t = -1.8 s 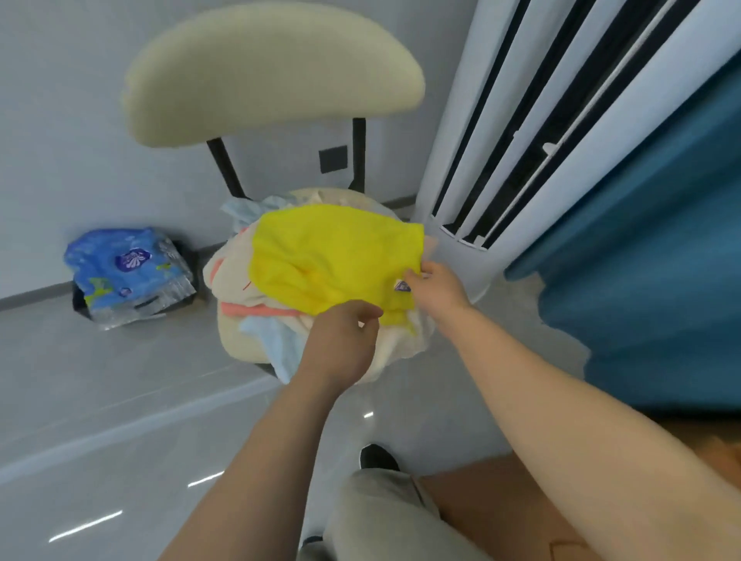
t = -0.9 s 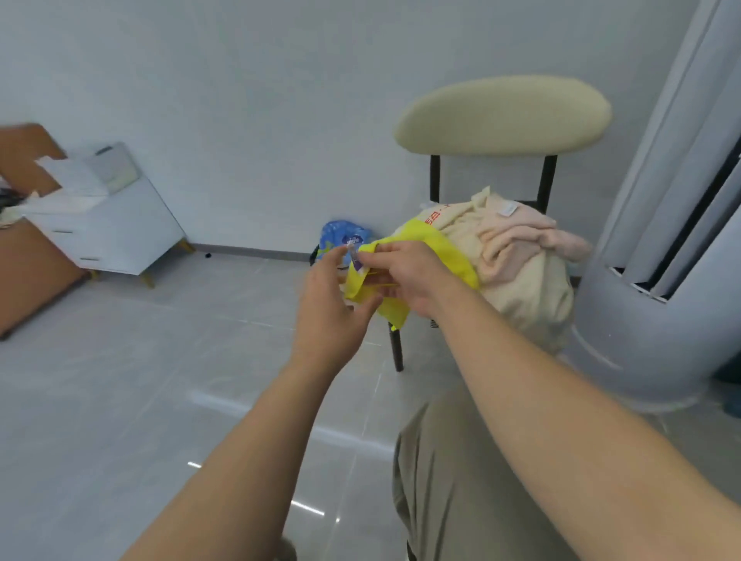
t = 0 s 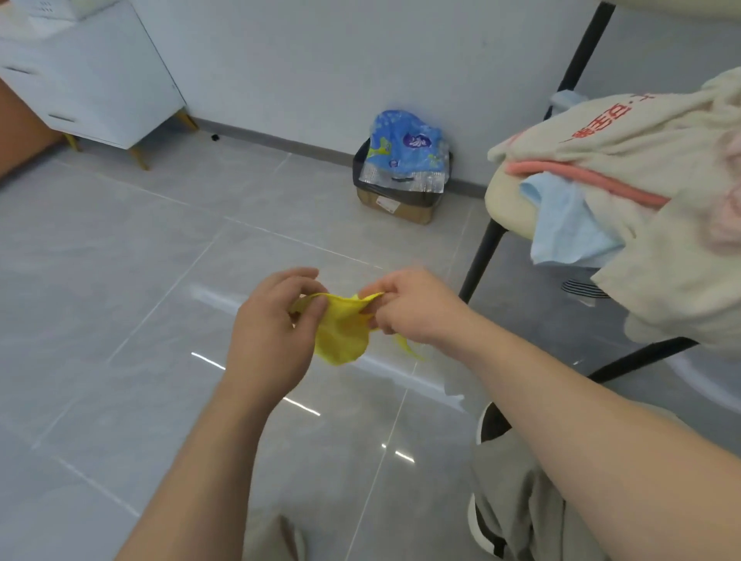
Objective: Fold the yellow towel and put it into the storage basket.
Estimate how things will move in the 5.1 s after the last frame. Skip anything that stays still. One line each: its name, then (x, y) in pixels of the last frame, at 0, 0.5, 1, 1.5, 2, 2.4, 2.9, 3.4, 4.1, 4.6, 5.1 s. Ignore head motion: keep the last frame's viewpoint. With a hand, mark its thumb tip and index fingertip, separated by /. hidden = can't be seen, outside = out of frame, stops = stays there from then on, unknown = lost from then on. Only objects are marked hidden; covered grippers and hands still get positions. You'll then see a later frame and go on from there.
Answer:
yellow towel: (344, 326) (345, 364) (389, 323) (424, 354) (417, 315) (375, 348) (389, 331) (369, 348) (379, 335) (370, 346) (364, 315)
left hand: (320, 299)/(329, 297) (316, 294)/(314, 291) (382, 347)/(387, 345) (400, 424)/(409, 423) (386, 336)/(392, 327) (368, 320)/(370, 298) (369, 313)/(370, 306) (367, 301)/(359, 297) (368, 302)/(362, 300) (358, 290)/(364, 280) (313, 283)/(315, 281)
right hand: (383, 318)/(357, 310) (370, 316)/(403, 339) (404, 257)/(398, 255) (428, 243)/(432, 247) (410, 277)/(422, 223) (390, 301)/(378, 284) (378, 287)/(381, 287) (373, 302)/(367, 298) (373, 304)/(375, 298) (419, 317)/(415, 317) (433, 302)/(436, 297)

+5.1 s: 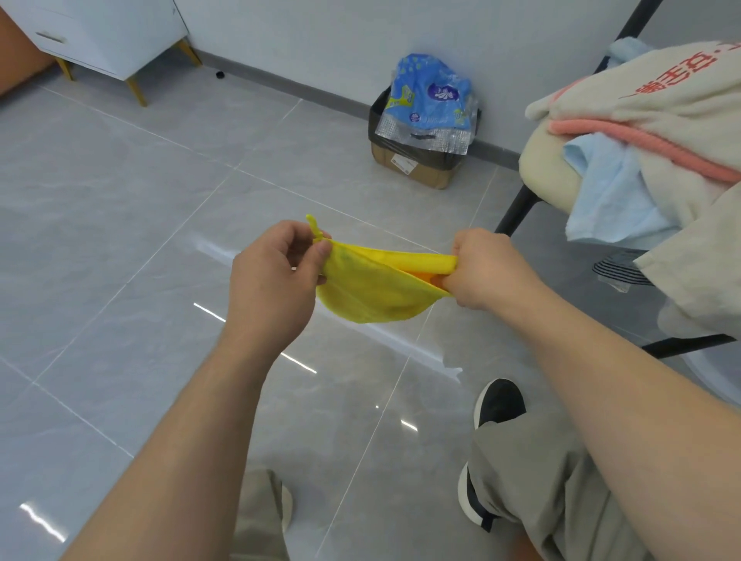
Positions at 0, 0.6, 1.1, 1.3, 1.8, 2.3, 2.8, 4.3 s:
yellow towel: (376, 283) (381, 314) (360, 285) (363, 293) (376, 292) (394, 336) (398, 298) (389, 281)
left hand: (322, 242)/(325, 240) (292, 253)/(297, 258) (280, 245)/(285, 250) (278, 240)/(281, 246) (333, 246)/(330, 245) (393, 292)/(373, 270) (400, 303)/(389, 276) (369, 282)/(356, 281)
right hand: (454, 276)/(459, 270) (441, 284)/(428, 276) (418, 291)/(411, 274) (422, 267)/(418, 260) (466, 285)/(453, 281) (387, 280)/(390, 272) (408, 248)/(414, 248) (424, 221)/(422, 221)

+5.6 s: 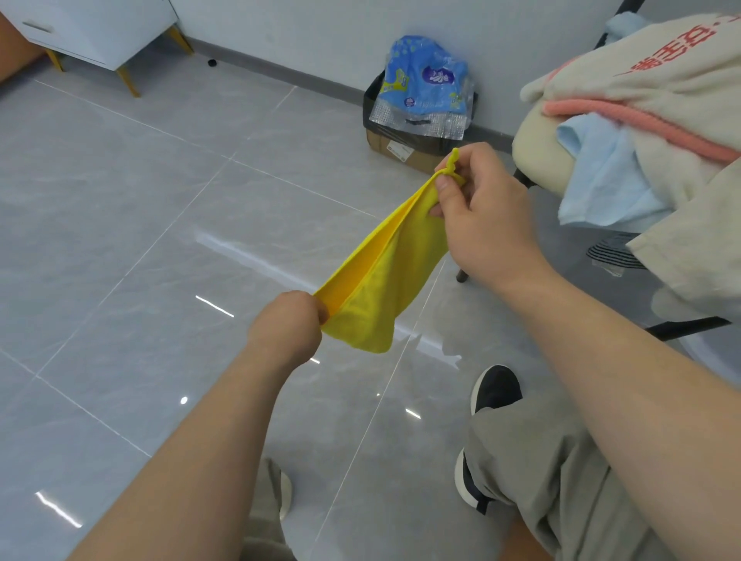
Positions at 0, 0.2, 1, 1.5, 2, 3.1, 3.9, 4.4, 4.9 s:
yellow towel: (388, 266) (389, 266) (415, 248) (403, 257) (377, 237) (438, 234) (424, 238) (398, 240) (349, 234)
left hand: (296, 322)/(325, 313) (300, 326)/(329, 325) (337, 329)/(358, 323) (380, 342)/(371, 334) (388, 320)/(372, 337) (330, 295)/(339, 281) (304, 251)/(310, 247) (281, 250)/(287, 249) (193, 209)/(198, 207)
right hand: (443, 172)/(443, 174) (447, 171)/(446, 170) (459, 157)/(460, 156) (439, 165)/(439, 167) (419, 167)/(421, 169) (535, 143)/(537, 141) (538, 157)/(540, 156) (525, 151)/(532, 149) (495, 133)/(499, 141)

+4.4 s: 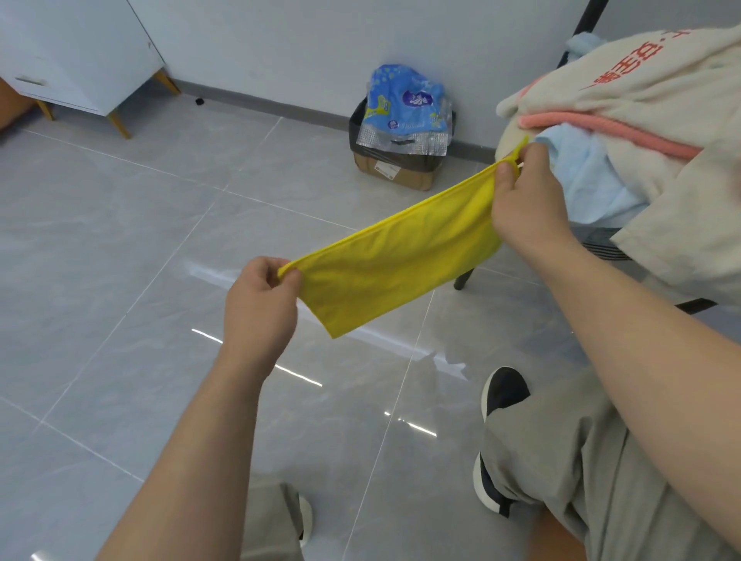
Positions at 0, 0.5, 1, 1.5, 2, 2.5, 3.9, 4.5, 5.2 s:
yellow towel: (402, 252) (358, 250) (367, 253) (382, 272) (372, 314) (390, 334) (376, 321) (382, 328) (357, 321)
left hand: (293, 271)/(299, 270) (211, 239)/(214, 237) (239, 283)/(254, 259) (291, 280)/(292, 284) (272, 317)/(277, 314) (345, 322)/(350, 314) (346, 310)/(347, 302) (351, 316)/(355, 294) (338, 299)/(345, 282)
right hand: (509, 162)/(515, 160) (481, 149)/(486, 156) (463, 196)/(452, 188) (470, 202)/(466, 209) (446, 300)/(455, 287) (433, 318)/(408, 325) (421, 272)/(447, 292) (435, 278)/(424, 287) (410, 319)/(406, 281)

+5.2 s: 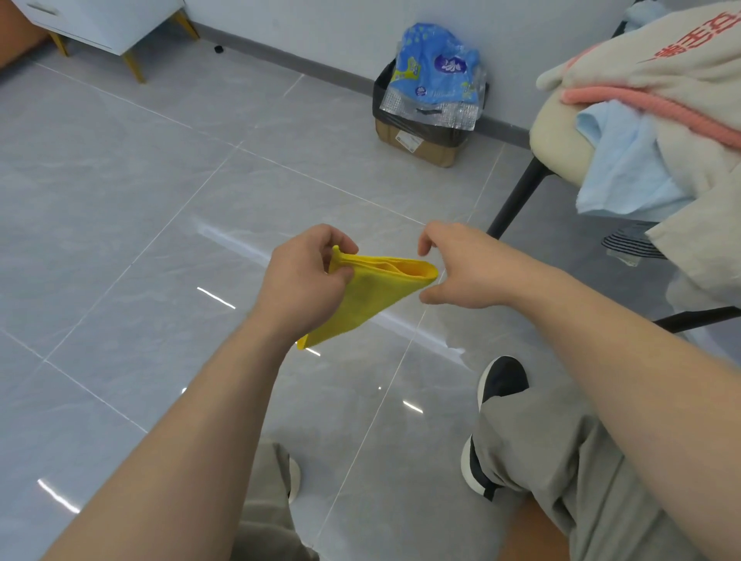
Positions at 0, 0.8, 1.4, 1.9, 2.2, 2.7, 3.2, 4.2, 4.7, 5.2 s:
yellow towel: (365, 293) (379, 304) (411, 242) (415, 242) (411, 242) (412, 249) (415, 248) (401, 255) (385, 254) (374, 235)
left hand: (347, 268)/(355, 250) (384, 279)/(370, 281) (347, 274)/(342, 255) (341, 272)/(363, 260) (341, 273)/(354, 245) (344, 279)/(358, 266) (344, 274)/(370, 248) (335, 279)/(348, 271) (316, 254)/(322, 255) (285, 194)/(280, 198)
right hand: (420, 296)/(419, 257) (380, 263)/(386, 256) (450, 177)/(447, 181) (459, 176)/(455, 182) (461, 181)/(455, 182) (451, 203)/(452, 192) (461, 207)/(451, 194) (452, 211)/(444, 211) (438, 243)/(434, 230) (438, 169)/(441, 179)

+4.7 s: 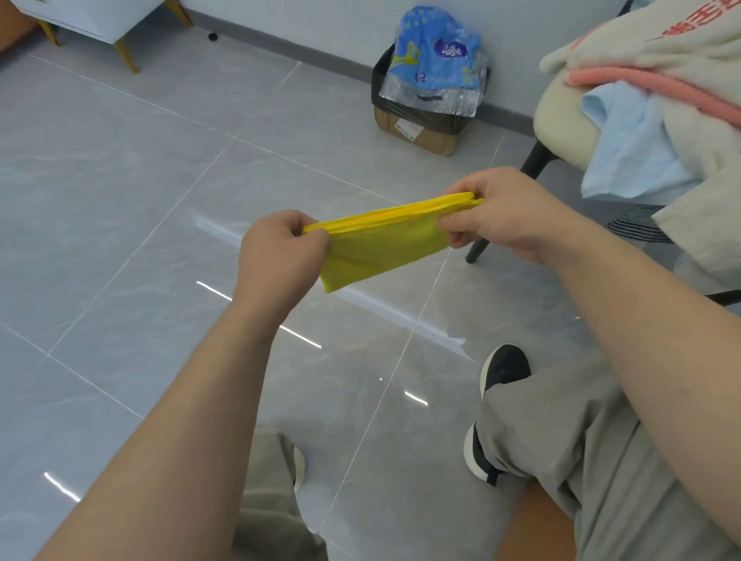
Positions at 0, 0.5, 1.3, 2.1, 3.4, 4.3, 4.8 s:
yellow towel: (388, 241) (377, 221) (383, 232) (399, 310) (387, 239) (398, 250) (350, 293)
left hand: (318, 242)/(324, 242) (286, 179)/(280, 184) (293, 190)/(292, 201) (392, 286)/(399, 284) (328, 224)/(340, 209) (359, 243)/(359, 235) (310, 274)/(312, 282)
right hand: (442, 229)/(437, 216) (441, 152)/(444, 163) (440, 166)/(449, 188) (402, 269)/(415, 262) (460, 217)/(429, 203) (413, 233)/(402, 229) (373, 260)/(382, 283)

